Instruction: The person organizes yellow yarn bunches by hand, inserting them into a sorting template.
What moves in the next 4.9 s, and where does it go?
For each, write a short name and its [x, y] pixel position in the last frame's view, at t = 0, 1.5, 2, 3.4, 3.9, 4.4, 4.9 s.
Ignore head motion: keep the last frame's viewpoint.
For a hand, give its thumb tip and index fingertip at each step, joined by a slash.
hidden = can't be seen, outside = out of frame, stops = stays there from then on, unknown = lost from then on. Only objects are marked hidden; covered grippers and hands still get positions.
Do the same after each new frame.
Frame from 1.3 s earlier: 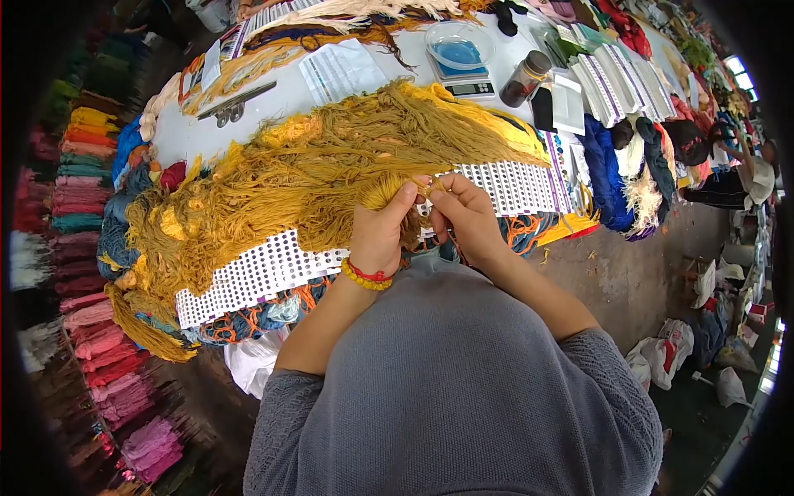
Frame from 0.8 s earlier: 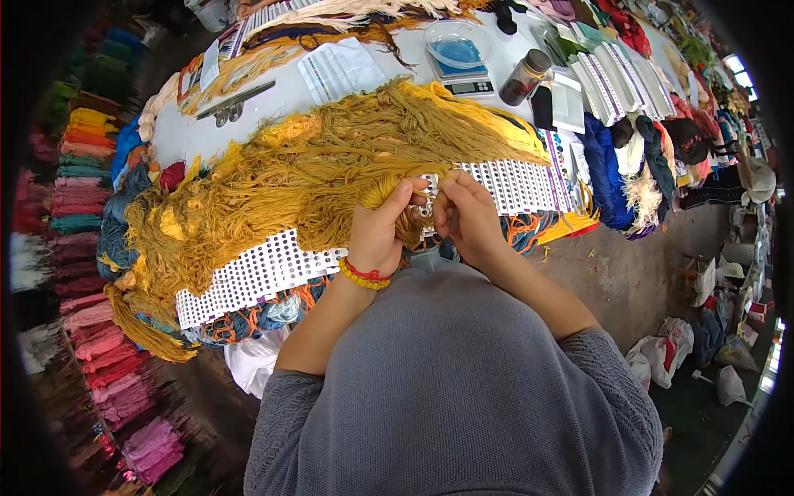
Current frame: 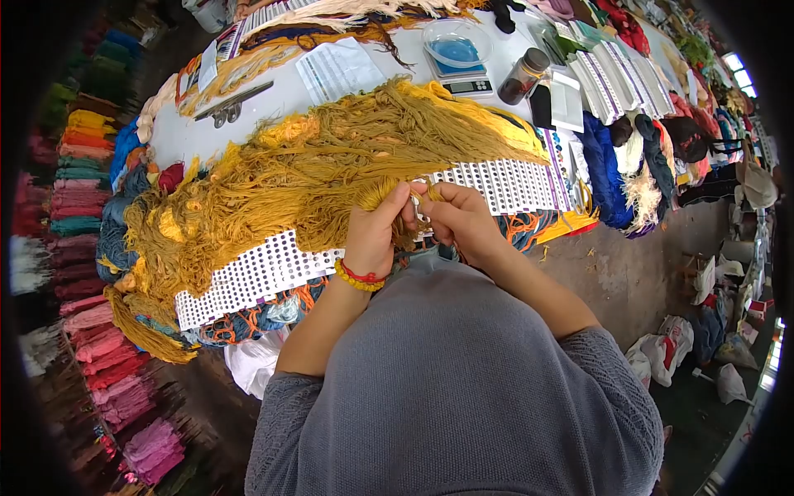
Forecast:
mustard yellow yarn bundle: [370, 195] [305, 190] [316, 155] [391, 174] [388, 172] [397, 165] [306, 181]
left hand: [405, 186]/[421, 188] [221, 199]/[225, 203] [273, 163]/[284, 162] [455, 164]/[449, 166] [456, 164]/[444, 171] [458, 157]/[460, 161] [247, 150]/[253, 152]
right hand: [425, 203]/[427, 213] [559, 118]/[559, 124] [623, 133]/[616, 137] [476, 165]/[479, 161] [474, 170]/[478, 163] [469, 170]/[473, 158] [466, 173]/[470, 160]

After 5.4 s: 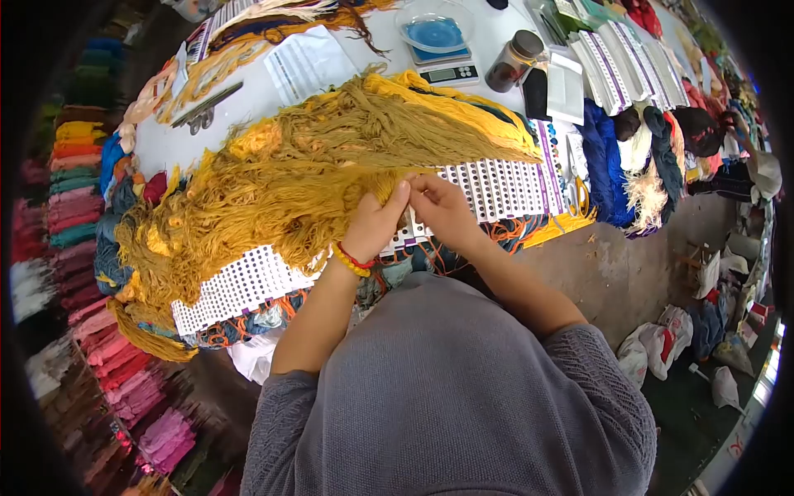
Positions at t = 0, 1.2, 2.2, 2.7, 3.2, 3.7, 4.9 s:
mustard yellow yarn bundle: [341, 192] [316, 234] [324, 263] [326, 254] [324, 251] stops
left hand: [401, 185]/[413, 184] [351, 244]/[355, 209] [358, 258]/[380, 260] [341, 251]/[377, 245] [356, 262]/[360, 255] [351, 259]/[364, 229] [355, 265]/[356, 225]
right hand: [409, 194]/[405, 194] [382, 251]/[383, 252] [444, 260]/[412, 294] [381, 271]/[381, 265] [385, 265]/[385, 268] [378, 268]/[376, 265] [380, 263]/[377, 265]

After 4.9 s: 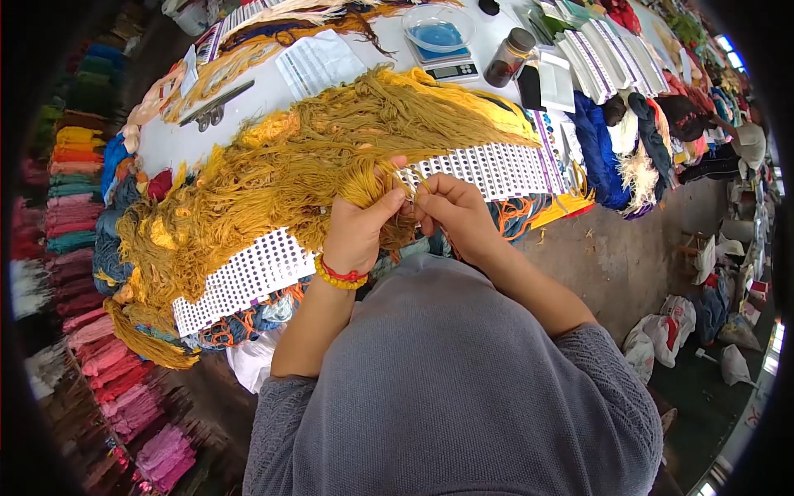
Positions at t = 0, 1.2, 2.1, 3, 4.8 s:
mustard yellow yarn bundle: [362, 185] [358, 188] [361, 186] [364, 187] [356, 139]
left hand: [401, 193]/[400, 160] [377, 173]/[410, 171] [397, 185]/[400, 173] [395, 183]/[397, 175] [418, 141]/[429, 145]
right hand: [421, 198]/[417, 203] [417, 184]/[410, 183] [409, 186]/[405, 191] [410, 193]/[410, 197] [518, 134]/[515, 136]

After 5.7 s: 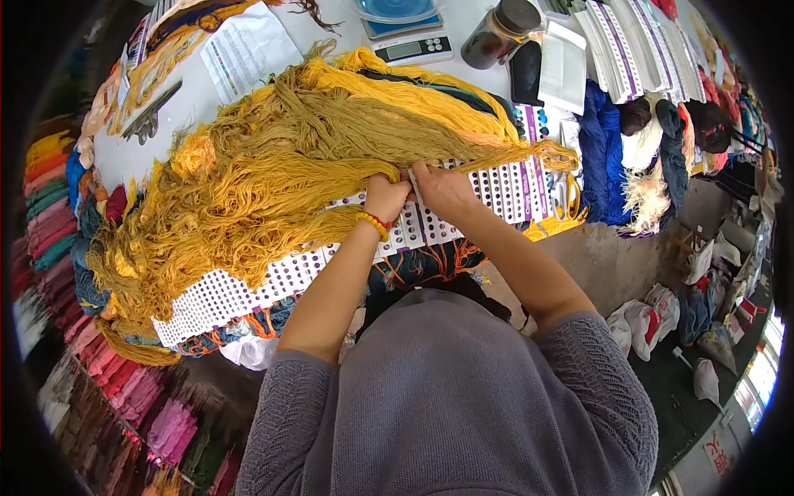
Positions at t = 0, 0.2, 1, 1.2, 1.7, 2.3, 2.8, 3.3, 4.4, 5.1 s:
mustard yellow yarn bundle: [316, 192] [320, 193] [317, 193] [318, 197] [298, 209] [207, 248] [262, 319] [233, 368] [241, 367] [225, 399]
left hand: [409, 182]/[412, 183] [413, 178]/[414, 179] [401, 186]/[390, 186] [403, 190]/[412, 188] [345, 189]/[347, 199] [211, 215]/[229, 221] [267, 305]/[320, 292] [264, 389]/[270, 359] [278, 400]/[269, 357] [240, 376]/[280, 374]
right hand: [419, 183]/[425, 176] [416, 185]/[426, 176] [425, 186]/[431, 175] [428, 187]/[431, 182] [409, 191]/[418, 174] [394, 198]/[403, 185] [332, 326]/[324, 314] [292, 381]/[293, 374] [305, 380]/[295, 370] [337, 447]/[310, 457]

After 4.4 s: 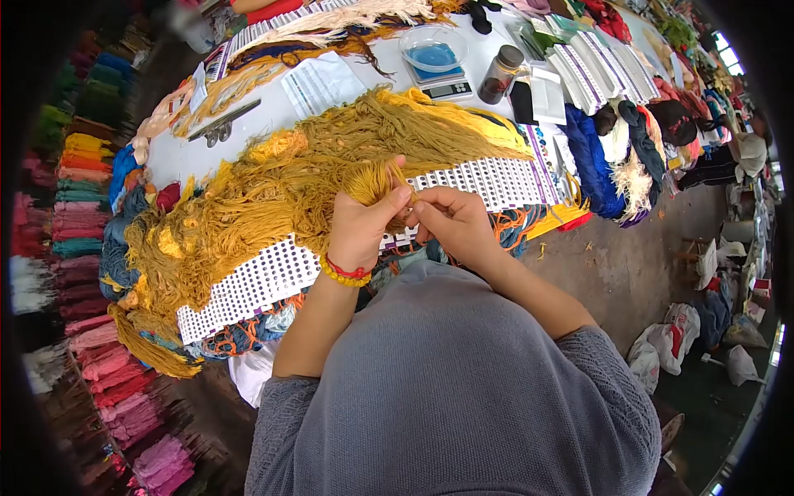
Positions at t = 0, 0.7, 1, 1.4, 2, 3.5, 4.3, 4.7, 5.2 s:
mustard yellow yarn bundle: [368, 185] [356, 187] [356, 187] [359, 187] [362, 186] [356, 188] [361, 192] [371, 199] [335, 175]
left hand: [408, 188]/[403, 166] [375, 175]/[404, 187] [375, 173]/[409, 176] [389, 181]/[407, 176] [384, 174]/[410, 174] [365, 170]/[405, 174] [393, 190]/[399, 181] [355, 177]/[362, 189] [276, 174]/[275, 183]
right hand: [419, 206]/[408, 205] [468, 192]/[438, 224] [407, 200]/[402, 197] [410, 199]/[408, 202] [406, 203]/[404, 204] [400, 197]/[397, 196] [406, 199]/[405, 202] [433, 189]/[437, 196] [520, 110]/[517, 116]

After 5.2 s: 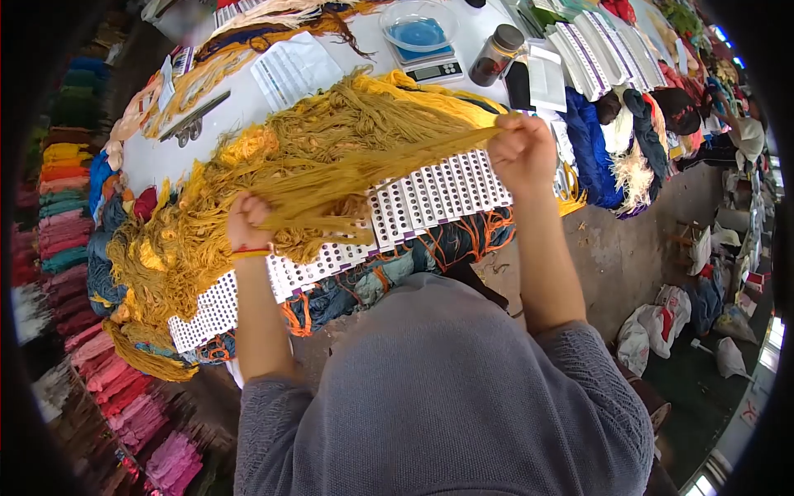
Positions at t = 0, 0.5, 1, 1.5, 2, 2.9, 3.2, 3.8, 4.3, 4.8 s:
mustard yellow yarn bundle: [304, 201] [253, 185] [366, 169] [375, 167] [375, 168] [386, 157] [370, 170] [327, 164] [461, 139] [422, 159]
left hand: [243, 190]/[243, 201] [97, 222]/[103, 218] [446, 162]/[448, 171] [452, 163]/[456, 168] [445, 161]/[445, 165] [454, 153]/[461, 155] [411, 163]/[417, 169] [316, 137]/[330, 142] [471, 112]/[494, 120] [435, 129]/[471, 131]
right hand: [523, 119]/[519, 126] [678, 156]/[675, 156] [467, 156]/[467, 156] [466, 163]/[467, 157] [465, 158]/[469, 153] [467, 163]/[469, 159] [455, 168]/[460, 152] [464, 159]/[463, 149] [505, 139]/[501, 140] [470, 168]/[465, 165]

